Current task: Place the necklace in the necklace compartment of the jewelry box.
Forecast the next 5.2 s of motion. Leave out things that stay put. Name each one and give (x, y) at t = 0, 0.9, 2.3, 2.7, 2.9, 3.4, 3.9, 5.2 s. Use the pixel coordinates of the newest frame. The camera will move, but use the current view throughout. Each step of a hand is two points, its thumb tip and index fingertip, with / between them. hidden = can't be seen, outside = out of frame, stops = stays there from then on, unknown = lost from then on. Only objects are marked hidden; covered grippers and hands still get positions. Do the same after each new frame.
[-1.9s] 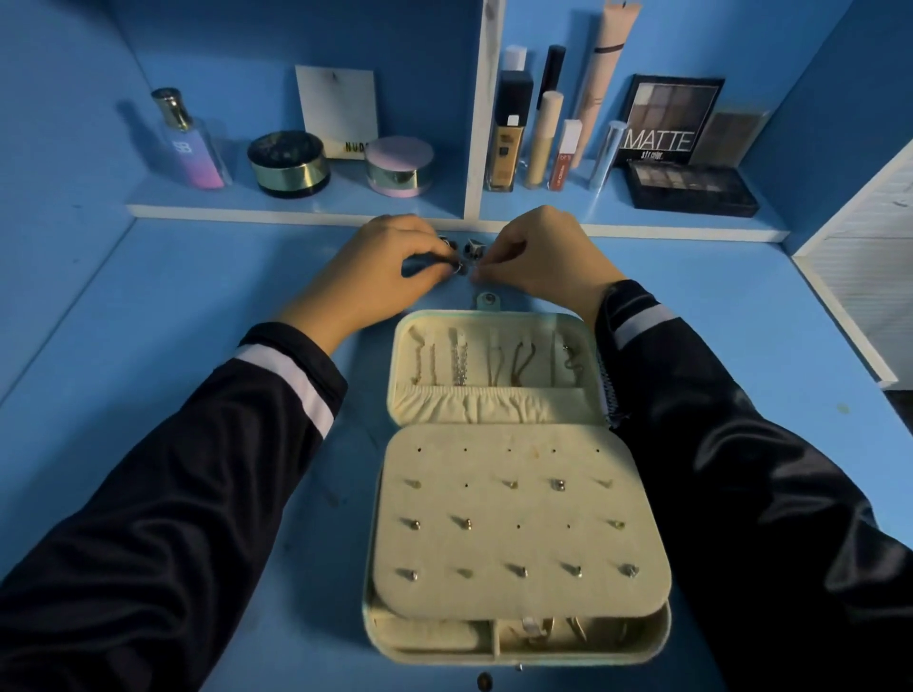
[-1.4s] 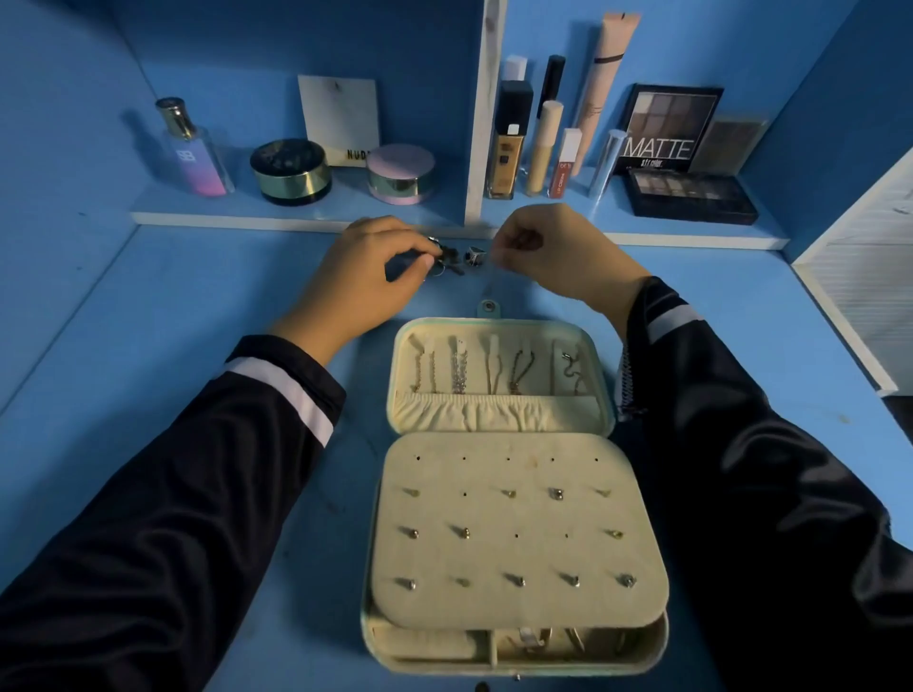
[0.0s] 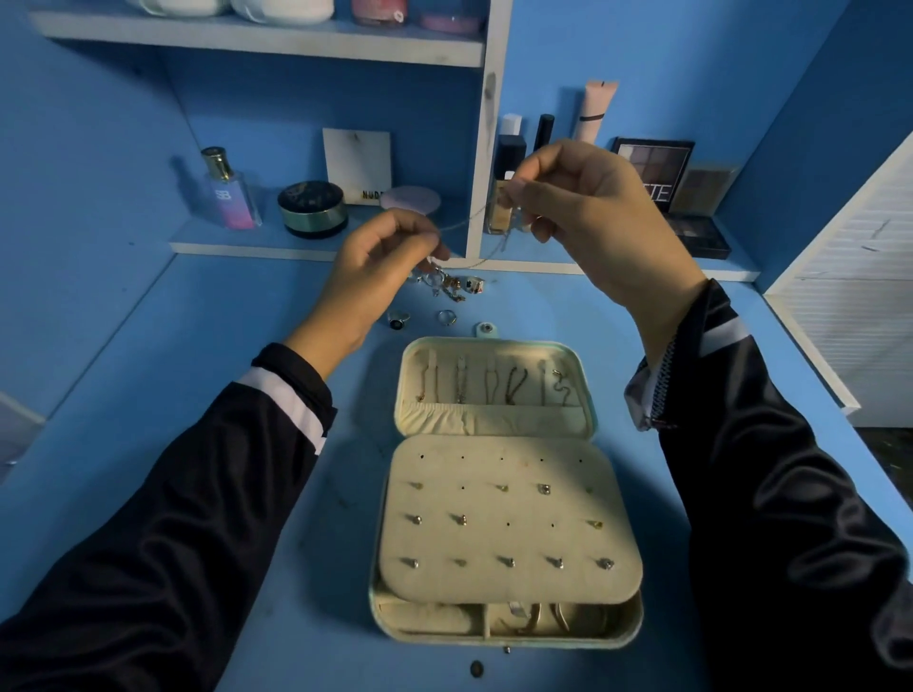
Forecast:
thin silver pendant necklace: (478, 243) (500, 372) (472, 382) (483, 384) (481, 386) (475, 388) (474, 386) (474, 401)
left hand: (426, 240)/(435, 240) (498, 318)/(513, 320) (472, 340)/(475, 339) (497, 350)/(503, 341) (496, 349)/(495, 347) (475, 347)/(482, 344) (468, 348)/(481, 344) (474, 376)/(483, 364)
right hand: (515, 190)/(518, 191) (527, 305)/(531, 304) (495, 336)/(497, 336) (507, 335)/(506, 333) (509, 338)/(508, 333) (518, 352)/(510, 348) (520, 350)/(505, 352) (515, 370)/(515, 378)

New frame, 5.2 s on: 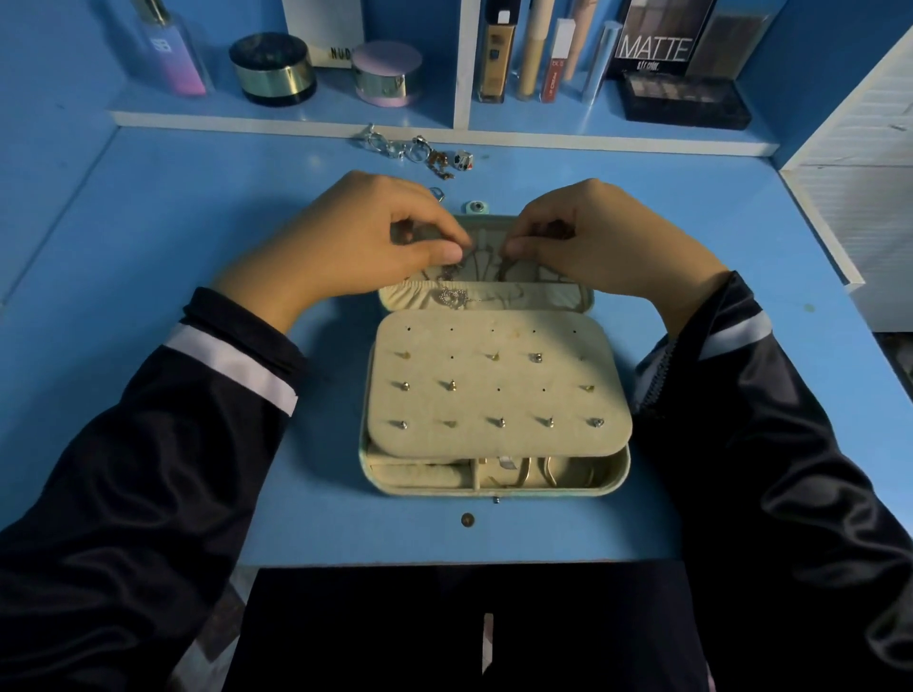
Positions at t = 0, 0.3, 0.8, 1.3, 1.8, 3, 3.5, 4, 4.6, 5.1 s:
thin silver pendant necklace: (464, 280) (467, 291) (471, 285) (474, 203) (479, 191) (528, 177) (482, 261) (476, 266) stops
left hand: (464, 249)/(473, 238) (472, 300)/(480, 278) (468, 287)/(468, 280) (464, 182)/(472, 178) (469, 180)/(474, 171) (466, 249)/(473, 245) (463, 260)/(479, 250) (448, 241)/(465, 245) (462, 261)/(466, 268) (474, 282)/(473, 272)
right hand: (508, 245)/(508, 255) (491, 294)/(485, 276) (500, 281)/(503, 276) (485, 204)/(499, 212) (488, 192)/(493, 196) (541, 167)/(546, 172) (494, 252)/(498, 257) (495, 258)/(491, 255) (499, 262)/(483, 260) (497, 267)/(487, 271)

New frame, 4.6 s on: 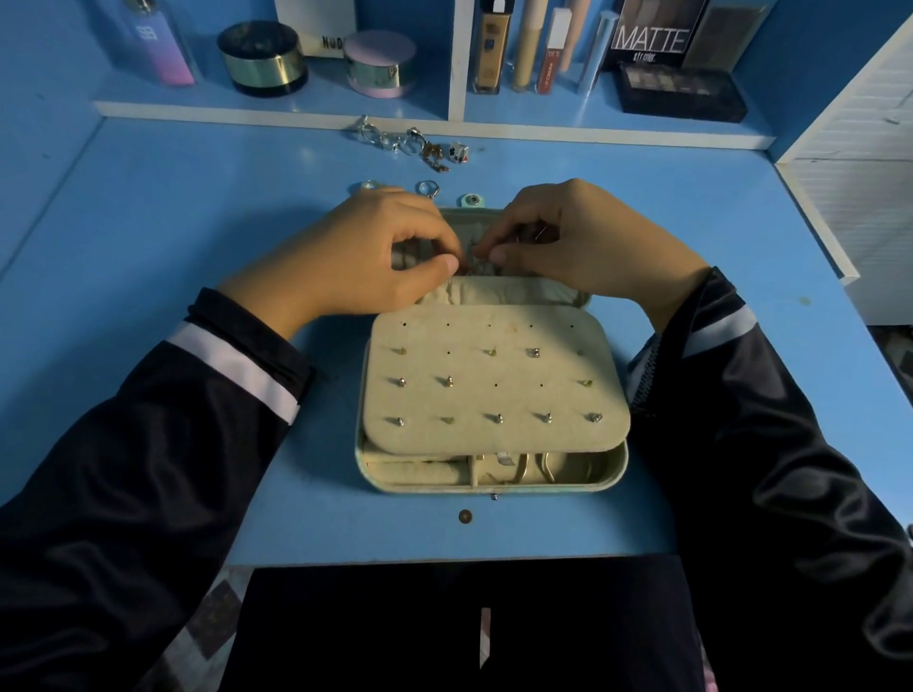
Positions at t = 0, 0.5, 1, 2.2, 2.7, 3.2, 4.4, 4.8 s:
dark metal link chain necklace: (432, 157) (432, 157) (432, 157) (432, 157) (431, 154) (434, 151) (450, 117) (460, 131)
left hand: (458, 255)/(462, 263) (470, 277)/(469, 267) (459, 275)/(462, 266) (412, 167)/(422, 166) (394, 154)/(404, 149) (396, 153)/(404, 153) (431, 110)/(432, 101) (422, 95)/(425, 82)
right hand: (496, 256)/(479, 254) (493, 261)/(483, 266) (497, 261)/(488, 262) (489, 173)/(480, 170) (439, 165)/(434, 158) (454, 149)/(453, 157) (477, 63)/(472, 73) (505, 113)/(492, 105)

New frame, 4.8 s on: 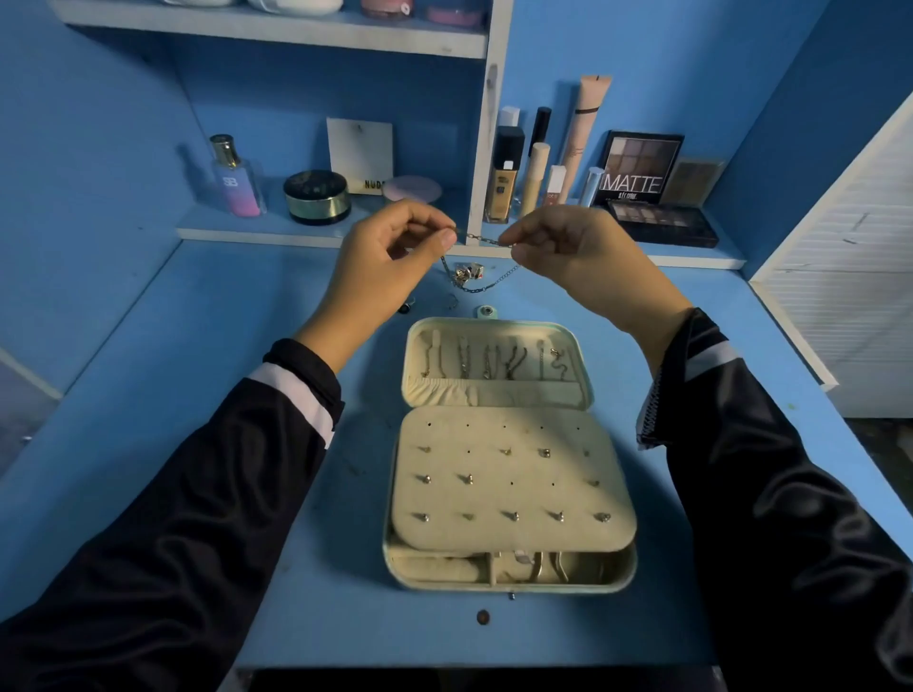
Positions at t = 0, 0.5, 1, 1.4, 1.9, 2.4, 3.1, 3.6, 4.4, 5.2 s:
dark metal link chain necklace: (479, 265) (507, 317) (524, 354) (521, 345) (522, 343) (523, 350) (519, 355) (519, 355) (523, 363) (517, 363)
left hand: (449, 237)/(451, 229) (484, 289)/(486, 280) (500, 331)/(502, 326) (500, 326)/(501, 327) (497, 324)/(503, 326) (504, 331)/(511, 327) (504, 334)/(505, 331) (506, 335)/(498, 336) (506, 354)/(514, 360) (499, 359)/(496, 364)
right hand: (514, 250)/(505, 244) (542, 313)/(537, 312) (549, 349)/(547, 347) (544, 338)/(543, 340) (551, 336)/(548, 336) (548, 349)/(538, 343) (544, 357)/(535, 354) (541, 358)/(533, 351) (548, 358)/(534, 352) (544, 359)/(524, 361)

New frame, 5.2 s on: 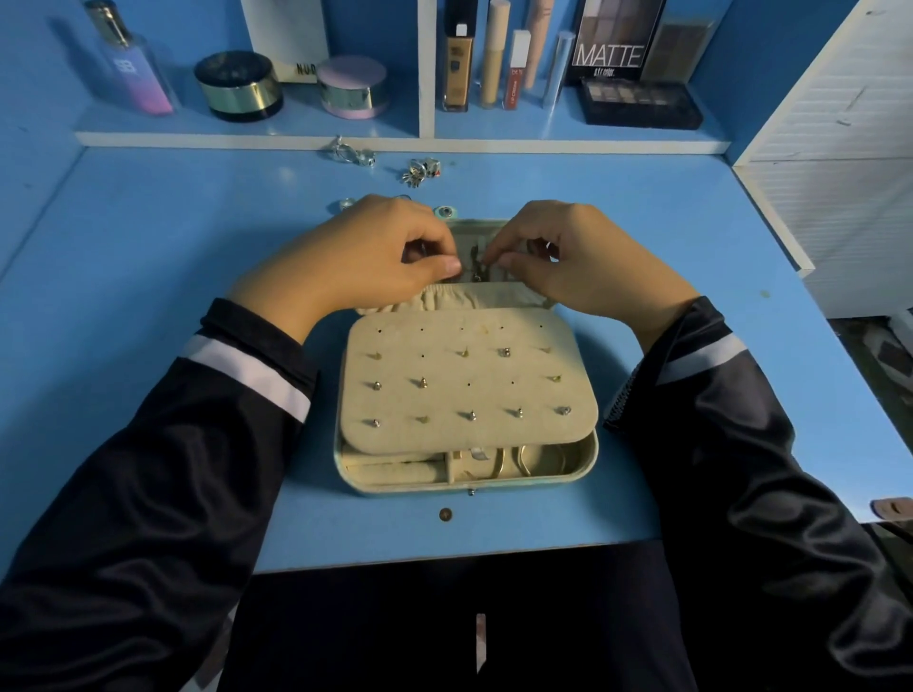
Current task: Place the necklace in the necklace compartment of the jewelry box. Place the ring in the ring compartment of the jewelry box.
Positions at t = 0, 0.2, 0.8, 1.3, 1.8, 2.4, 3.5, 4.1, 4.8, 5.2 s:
cream earring panel of the jewelry box: (468, 380) (468, 380) (468, 380) (468, 380) (468, 380) (468, 380) (467, 382) (469, 353) (456, 245) (453, 252)
left hand: (458, 261)/(455, 267) (463, 273)/(458, 282) (463, 271)/(462, 273) (451, 274)/(460, 276) (438, 267)/(451, 264) (378, 251)/(381, 213) (369, 440)/(355, 309) (358, 387)/(375, 277) (343, 216)/(346, 121) (363, 218)/(389, 174)
right hand: (508, 259)/(487, 263) (512, 265)/(486, 273) (505, 269)/(485, 275) (510, 270)/(487, 272) (519, 255)/(505, 253) (528, 257)/(527, 223) (570, 428)/(569, 322) (602, 375)/(570, 299) (565, 219)/(556, 139) (532, 221)/(513, 177)

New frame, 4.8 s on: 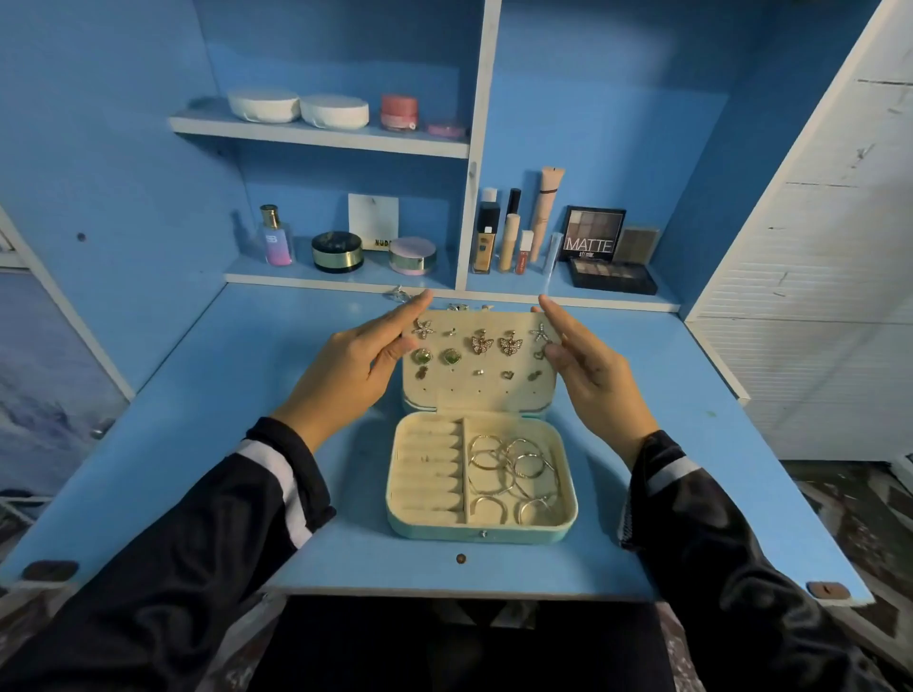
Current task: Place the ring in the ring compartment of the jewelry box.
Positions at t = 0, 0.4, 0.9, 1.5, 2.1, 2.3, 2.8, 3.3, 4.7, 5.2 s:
ring with black stone: (401, 332) (401, 332) (401, 332) (401, 332) (401, 330) (400, 329) (407, 327) (405, 320) (423, 422) (419, 423)
wide silver ring: (462, 310) (462, 310) (462, 310) (462, 310) (460, 309) (467, 313) (475, 314) (482, 310) (472, 398) (469, 403)
left hand: (409, 338)/(420, 287) (417, 340)/(437, 314) (412, 352)/(434, 338) (400, 325)/(407, 313) (396, 331)/(404, 325) (394, 329)/(401, 324) (399, 324)/(403, 321) (398, 319)/(402, 315) (413, 424)/(416, 412) (404, 427)/(412, 414)
right hand: (552, 349)/(544, 302) (531, 349)/(519, 321) (527, 363)/(515, 340) (510, 326)/(502, 316) (475, 317)/(463, 304) (478, 318)/(469, 309) (478, 317)/(476, 313) (488, 306)/(481, 305) (484, 405)/(476, 390) (481, 411)/(475, 394)

